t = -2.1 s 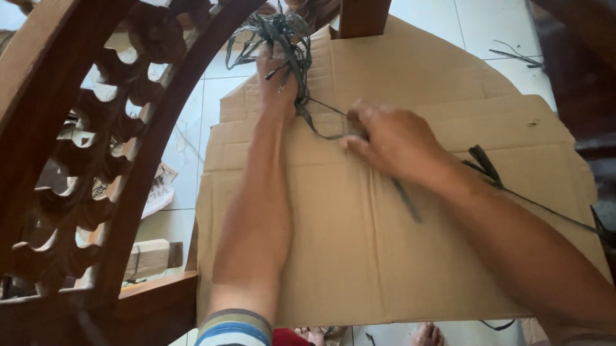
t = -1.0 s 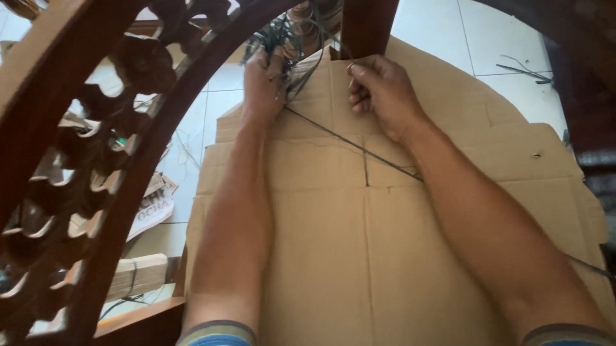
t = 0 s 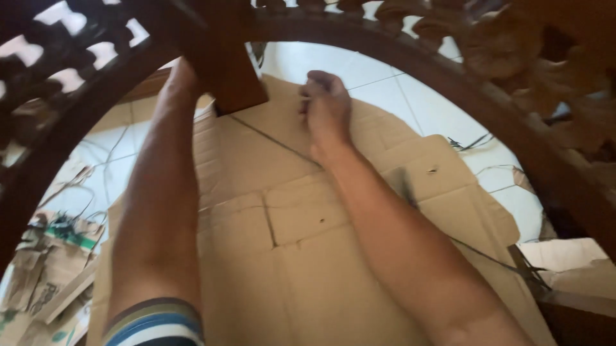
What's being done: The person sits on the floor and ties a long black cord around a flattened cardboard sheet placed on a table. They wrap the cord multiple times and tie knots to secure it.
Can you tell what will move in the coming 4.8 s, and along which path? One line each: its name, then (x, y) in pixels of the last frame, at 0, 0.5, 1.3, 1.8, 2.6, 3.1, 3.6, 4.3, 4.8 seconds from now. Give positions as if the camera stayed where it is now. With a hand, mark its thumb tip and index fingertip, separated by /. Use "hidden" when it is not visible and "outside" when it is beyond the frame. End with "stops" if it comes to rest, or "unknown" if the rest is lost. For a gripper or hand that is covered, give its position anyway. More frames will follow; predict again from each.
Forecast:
long black cord: (269, 137) (266, 64) (273, 60) (284, 60) (298, 62) (308, 111) (289, 161) (261, 214) (246, 335)
left hand: (207, 71)/(206, 71) (222, 78)/(219, 77) (218, 79)/(207, 72) (213, 106)/(210, 106) (283, 150)/(275, 145) (281, 153)/(281, 136) (254, 129)/(252, 121) (247, 188)/(253, 190) (219, 310)/(233, 310)
right hand: (309, 84)/(310, 76) (270, 34)/(310, 19) (291, 49)/(286, 48) (305, 51)/(311, 43) (334, 57)/(340, 49) (338, 84)/(338, 86) (298, 155)/(302, 153) (314, 148)/(309, 146) (262, 207)/(228, 188)

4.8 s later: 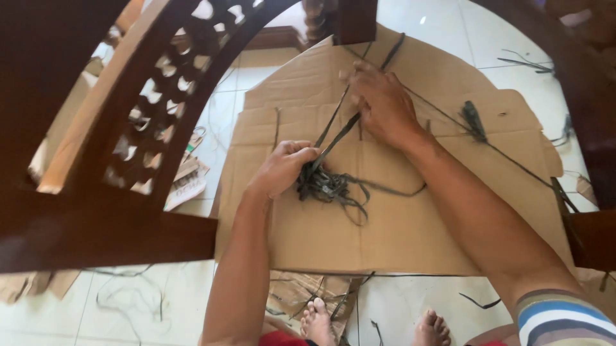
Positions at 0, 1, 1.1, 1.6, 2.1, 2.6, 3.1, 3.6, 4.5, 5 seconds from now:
long black cord: (325, 183) (297, 173) (309, 172) (333, 185) (328, 224) (337, 209) (300, 239) (318, 219) (294, 238) (323, 228)
left hand: (318, 152)/(322, 162) (312, 187)/(277, 172) (327, 191)/(296, 168) (331, 191)/(328, 187) (293, 250)/(299, 230) (329, 220)/(319, 209) (247, 252)/(247, 235) (324, 228)/(306, 201) (246, 228)/(232, 222) (317, 223)/(311, 217)
right hand: (361, 97)/(343, 76) (325, 144)/(330, 144) (325, 151)/(333, 150) (345, 178)/(350, 181) (361, 181)/(359, 186) (358, 188)/(359, 193) (369, 177)/(366, 184) (355, 193)/(354, 199) (357, 197)/(352, 205) (345, 209)/(344, 213)

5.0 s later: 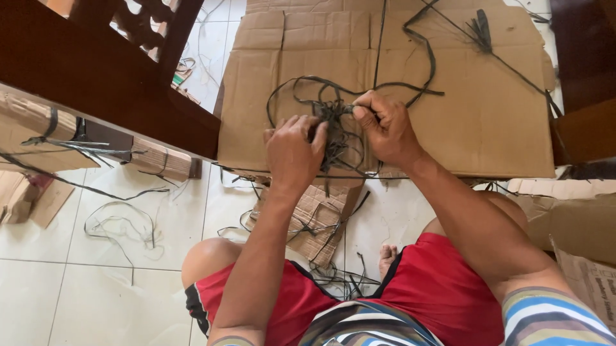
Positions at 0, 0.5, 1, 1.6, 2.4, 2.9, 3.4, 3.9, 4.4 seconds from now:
long black cord: (332, 130) (304, 141) (328, 135) (296, 141) (303, 156) (298, 167) (306, 166) (307, 175) (326, 173)
left hand: (327, 126)/(320, 121) (253, 110)/(266, 122) (323, 130)/(322, 123) (274, 118)/(278, 121) (294, 142)/(283, 116) (268, 151)/(256, 128) (291, 164)/(292, 138) (240, 151)/(196, 178) (327, 160)/(333, 163)
right hand: (356, 107)/(354, 114) (361, 103)/(358, 115) (360, 109)/(357, 121) (360, 111)/(358, 123) (352, 119)/(353, 132) (346, 129)/(349, 142) (339, 141)/(338, 148) (334, 148)/(335, 150) (330, 143)/(329, 151)

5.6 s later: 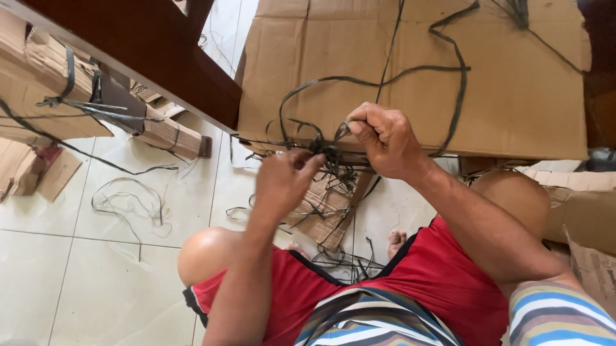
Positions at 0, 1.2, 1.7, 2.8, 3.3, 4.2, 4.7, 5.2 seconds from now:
long black cord: (329, 159) (282, 169) (251, 181) (270, 176) (269, 180) (264, 203) (265, 202) (250, 202)
left hand: (327, 161)/(319, 166) (260, 166)/(258, 143) (175, 174)/(183, 167) (279, 177)/(274, 157) (241, 161)/(246, 159) (168, 168)/(148, 164) (254, 160)/(259, 170) (216, 154)/(220, 165)
right hand: (351, 120)/(350, 130) (317, 157)/(314, 160) (315, 155)/(311, 159) (294, 151)/(294, 154) (299, 147)/(299, 151) (300, 146)/(299, 150) (275, 149)/(277, 152) (248, 149)/(245, 146)

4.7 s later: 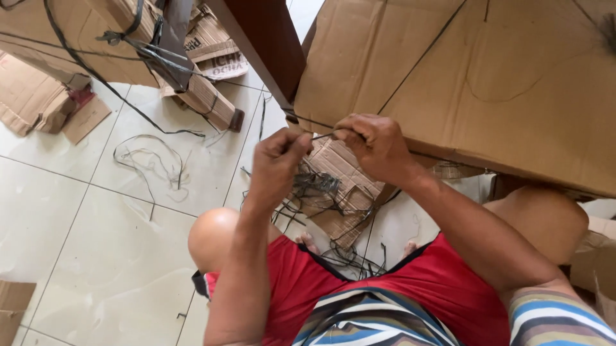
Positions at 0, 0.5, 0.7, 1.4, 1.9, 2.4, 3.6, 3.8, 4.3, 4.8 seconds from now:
long black cord: (313, 183) (293, 180) (287, 179) (283, 160) (284, 126) (316, 92) (407, 15) (430, 9) (494, 79) (538, 76)
left hand: (312, 137)/(314, 148) (266, 124)/(268, 136) (259, 124)/(262, 136) (255, 71)/(253, 80) (235, 51)/(232, 65) (283, 18)/(266, 28) (252, 116)/(259, 123) (356, 111)/(357, 104) (440, 76)/(443, 71) (454, 95)/(456, 97)
right hand: (335, 130)/(335, 133) (307, 124)/(303, 120) (305, 125)/(297, 117) (344, 67)/(333, 59) (318, 29)/(307, 26) (316, 35)/(304, 33) (452, 14)/(441, 28) (485, 20)/(471, 33) (537, 97)/(528, 92) (592, 95)/(605, 82)

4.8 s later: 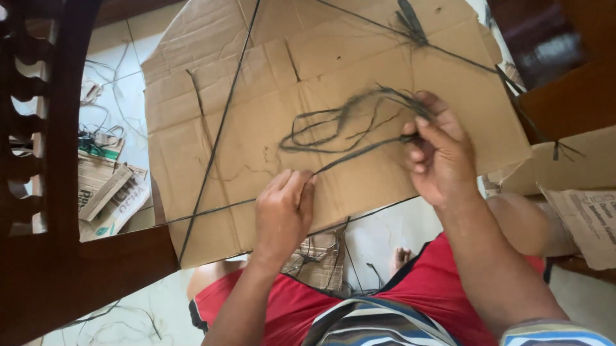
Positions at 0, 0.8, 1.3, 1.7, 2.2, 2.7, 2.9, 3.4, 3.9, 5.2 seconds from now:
long black cord: (366, 125) (435, 112) (462, 92) (434, 114) (456, 158) (469, 176) (466, 175) (464, 171) (465, 167) (465, 135)
left hand: (311, 178)/(314, 180) (384, 136)/(379, 135) (402, 117)/(399, 114) (414, 111)/(407, 116) (432, 149)/(425, 150) (440, 172)/(429, 171) (442, 171)/(432, 170) (428, 171)/(431, 171) (432, 171)/(435, 171) (433, 133)/(435, 133)
right hand: (417, 119)/(422, 97) (481, 109)/(490, 87) (549, 148)/(562, 124) (446, 126)/(444, 129) (485, 170)/(479, 173) (510, 184)/(502, 177) (509, 184)/(500, 178) (510, 171)/(503, 174) (521, 170)/(510, 171) (517, 144)/(503, 154)

